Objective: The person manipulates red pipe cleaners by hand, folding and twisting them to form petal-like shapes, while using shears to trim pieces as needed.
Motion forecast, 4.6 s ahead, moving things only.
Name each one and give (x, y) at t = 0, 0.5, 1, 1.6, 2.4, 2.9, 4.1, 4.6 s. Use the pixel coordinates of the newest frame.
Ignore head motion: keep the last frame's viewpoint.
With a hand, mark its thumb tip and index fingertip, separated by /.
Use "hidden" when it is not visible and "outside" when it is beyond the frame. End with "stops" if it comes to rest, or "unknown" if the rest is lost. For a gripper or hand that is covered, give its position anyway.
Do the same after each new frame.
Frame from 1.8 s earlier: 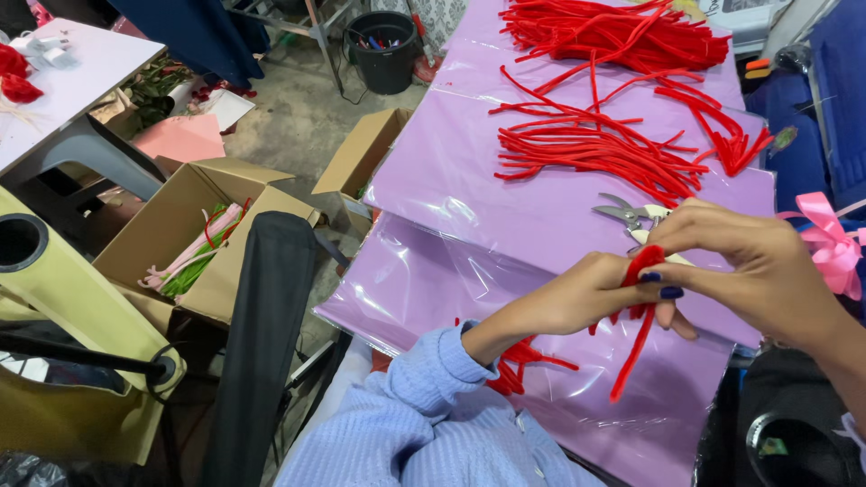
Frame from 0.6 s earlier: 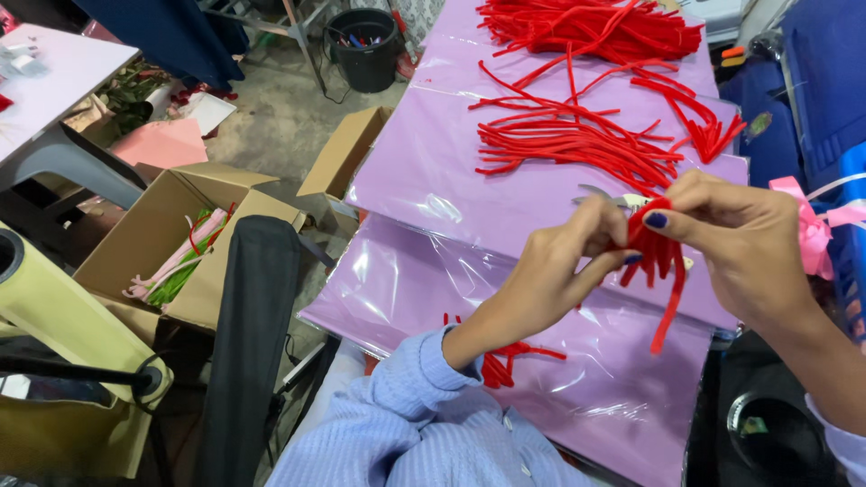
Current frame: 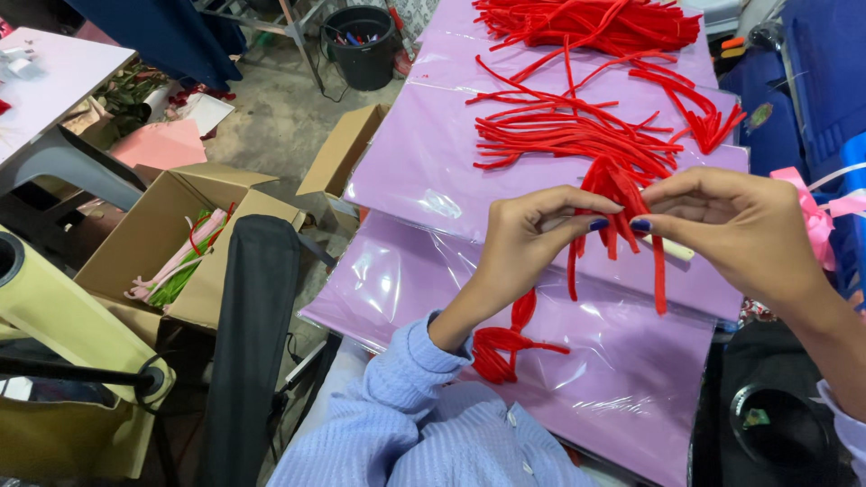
red pipe cleaner petal bundle: (613, 200) (603, 216) (594, 204) (585, 216) (579, 223) (586, 223) (597, 226) (602, 237)
left hand: (599, 219)/(614, 206) (602, 226)/(615, 215) (585, 211)/(596, 196) (590, 212)/(615, 201) (593, 217)/(601, 193) (606, 226)/(613, 209) (597, 226)/(624, 204) (575, 231)/(574, 228)
right hand: (639, 231)/(644, 197) (622, 243)/(632, 224) (619, 219)/(629, 199) (605, 234)/(619, 228) (610, 246)/(604, 233) (605, 252)/(597, 265) (594, 250)/(572, 254) (609, 253)/(617, 283)

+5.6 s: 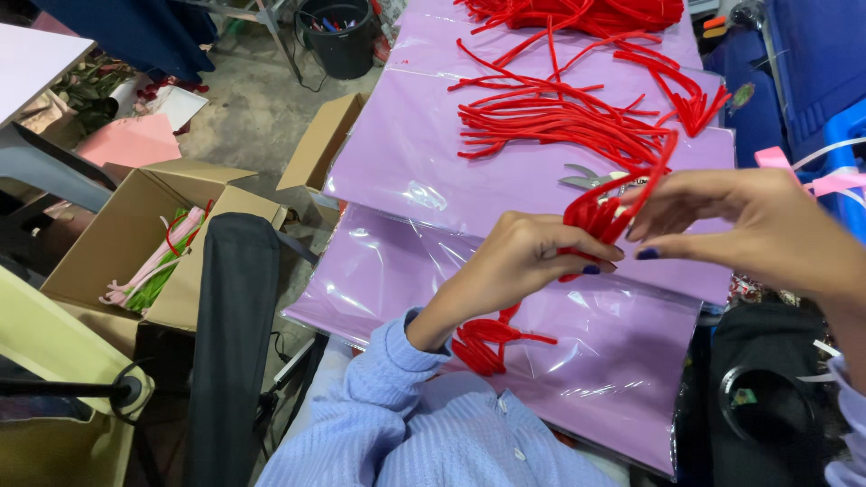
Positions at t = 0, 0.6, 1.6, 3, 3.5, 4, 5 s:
red pipe cleaner petal bundle: (593, 227) (597, 243) (616, 253) (593, 233) (592, 230) (597, 230) (596, 236)
left hand: (597, 265)/(617, 258) (607, 281)/(635, 258) (593, 280)/(620, 283) (589, 264)/(615, 266) (591, 261)/(621, 255) (598, 260)/(625, 267) (579, 266)/(609, 275)
right hand: (650, 254)/(632, 214) (627, 234)/(619, 204) (615, 230)/(606, 237) (640, 217)/(633, 210) (659, 231)/(642, 229) (641, 217)/(649, 210) (644, 240)/(624, 245)

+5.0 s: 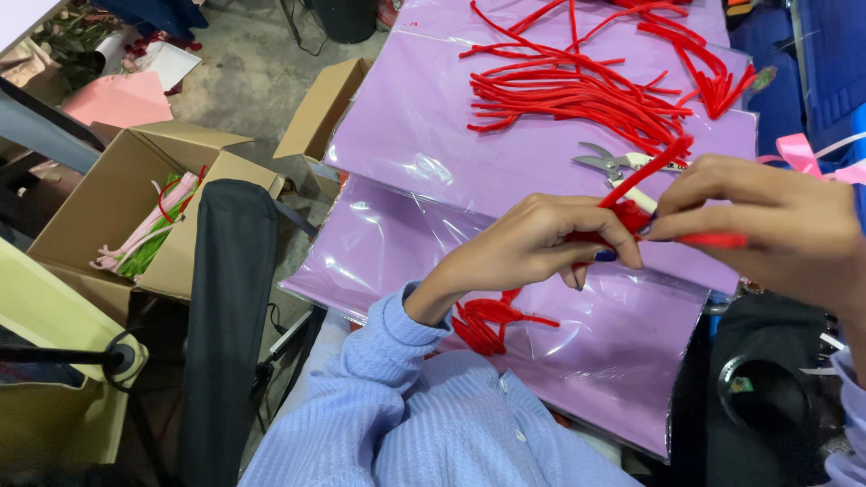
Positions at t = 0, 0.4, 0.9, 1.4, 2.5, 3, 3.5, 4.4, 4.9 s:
red pipe cleaner petal bundle: (622, 221) (613, 232) (621, 249) (638, 283) (600, 213) (606, 207) (590, 230) (591, 215) (583, 231)
left hand: (600, 251)/(634, 263) (581, 258)/(609, 276) (571, 261)/(606, 279) (590, 269)/(628, 296) (574, 216)/(574, 223) (616, 219)/(631, 206) (612, 221)/(622, 235) (608, 226)/(619, 227) (609, 234)/(602, 252)
right hand: (675, 227)/(653, 232) (644, 235)/(626, 235) (639, 230)/(619, 243) (638, 270)/(639, 268) (620, 231)/(612, 218) (642, 210)/(649, 191) (640, 238)/(645, 217) (644, 208)/(632, 207) (630, 206)/(618, 200)

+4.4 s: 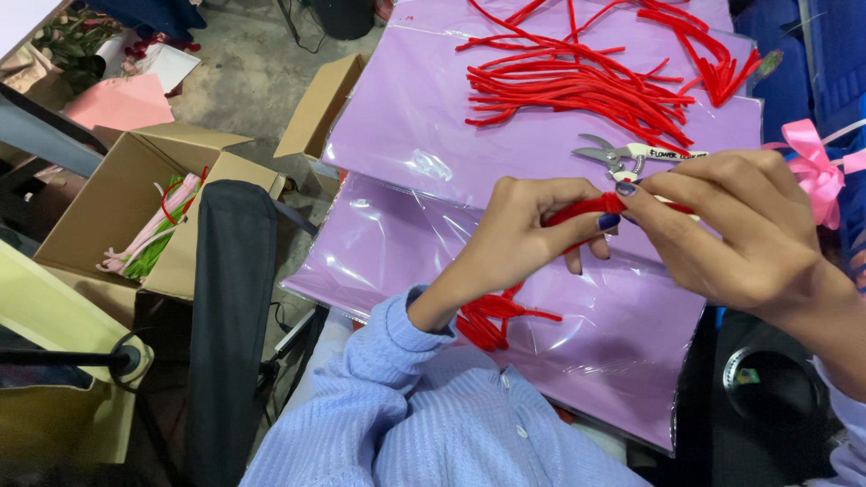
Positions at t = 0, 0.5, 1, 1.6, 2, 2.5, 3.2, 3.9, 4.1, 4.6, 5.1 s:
red pipe cleaner petal bundle: (590, 210) (582, 226) (608, 205) (606, 232) (630, 262) (638, 274) (623, 206) (583, 205) (596, 183) (583, 215) (605, 158)
left hand: (608, 220)/(619, 221) (608, 229)/(602, 247) (571, 198)/(583, 208) (621, 226)/(627, 248) (629, 263)/(636, 284) (661, 275)/(672, 296) (631, 217)/(642, 207) (586, 190)/(561, 205) (596, 183)/(589, 171) (588, 178)/(600, 182) (606, 195)/(595, 135)
right hand: (643, 201)/(632, 201) (629, 200)/(617, 194) (627, 206)/(623, 221) (698, 201)/(710, 120) (673, 243)/(649, 227) (692, 245)/(670, 227) (666, 188)/(644, 177) (665, 231)/(617, 199) (610, 219)/(591, 206) (576, 258)/(548, 273) (595, 196)/(587, 188)

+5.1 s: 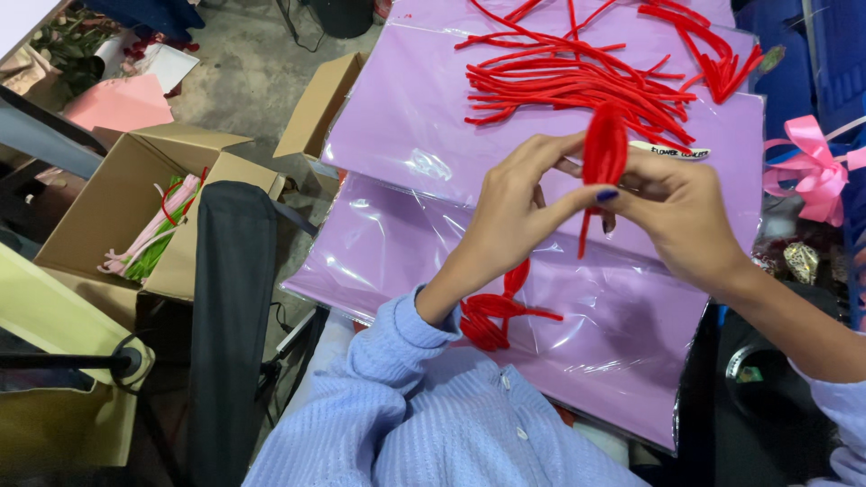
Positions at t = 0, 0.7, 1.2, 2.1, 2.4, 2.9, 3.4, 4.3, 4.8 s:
red pipe cleaner petal bundle: (605, 156) (644, 178) (645, 174) (644, 183) (651, 195) (654, 207) (643, 172) (636, 175) (623, 171)
left hand: (606, 192)/(594, 132) (623, 206)/(617, 193) (598, 181)/(610, 170) (621, 206)/(619, 196) (615, 203)/(622, 199) (626, 204)/(631, 211) (618, 195)/(621, 188) (612, 192)/(616, 185) (601, 164)/(595, 174)
right hand: (595, 193)/(587, 186) (648, 171)/(668, 144) (660, 189)/(662, 142) (667, 187)/(643, 169) (663, 180)/(661, 165) (683, 179)/(687, 178) (648, 171)/(676, 184) (640, 192)/(639, 177) (613, 209)/(612, 205)

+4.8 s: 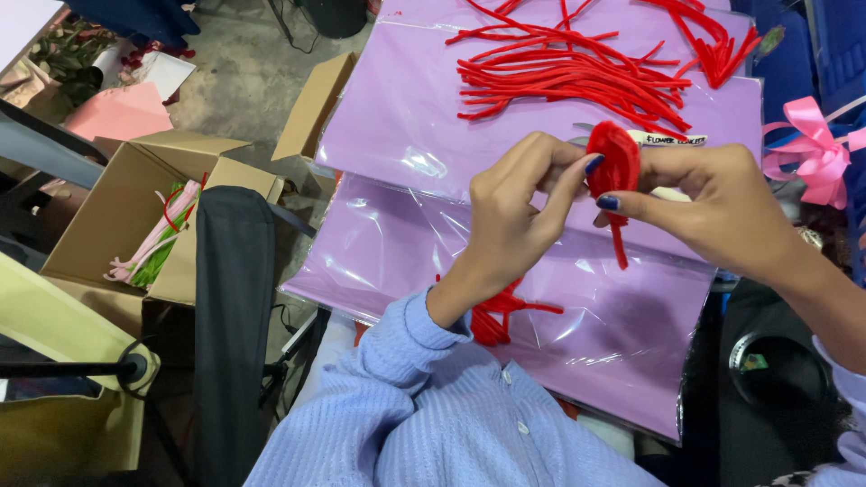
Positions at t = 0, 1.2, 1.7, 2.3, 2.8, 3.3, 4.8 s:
red pipe cleaner petal bundle: (613, 165) (598, 155) (588, 168) (603, 180) (611, 201) (615, 201) (674, 206)
left hand: (589, 158)/(584, 169) (571, 151)/(582, 143) (577, 142)/(581, 143) (609, 167)/(629, 140) (640, 213)/(611, 176) (629, 204)/(629, 181) (670, 237)/(653, 214)
right hand: (605, 203)/(604, 199) (616, 181)/(631, 132) (593, 195)/(615, 147) (637, 158)/(649, 131) (642, 196)/(636, 177) (638, 161)/(646, 163) (690, 169)/(700, 200)

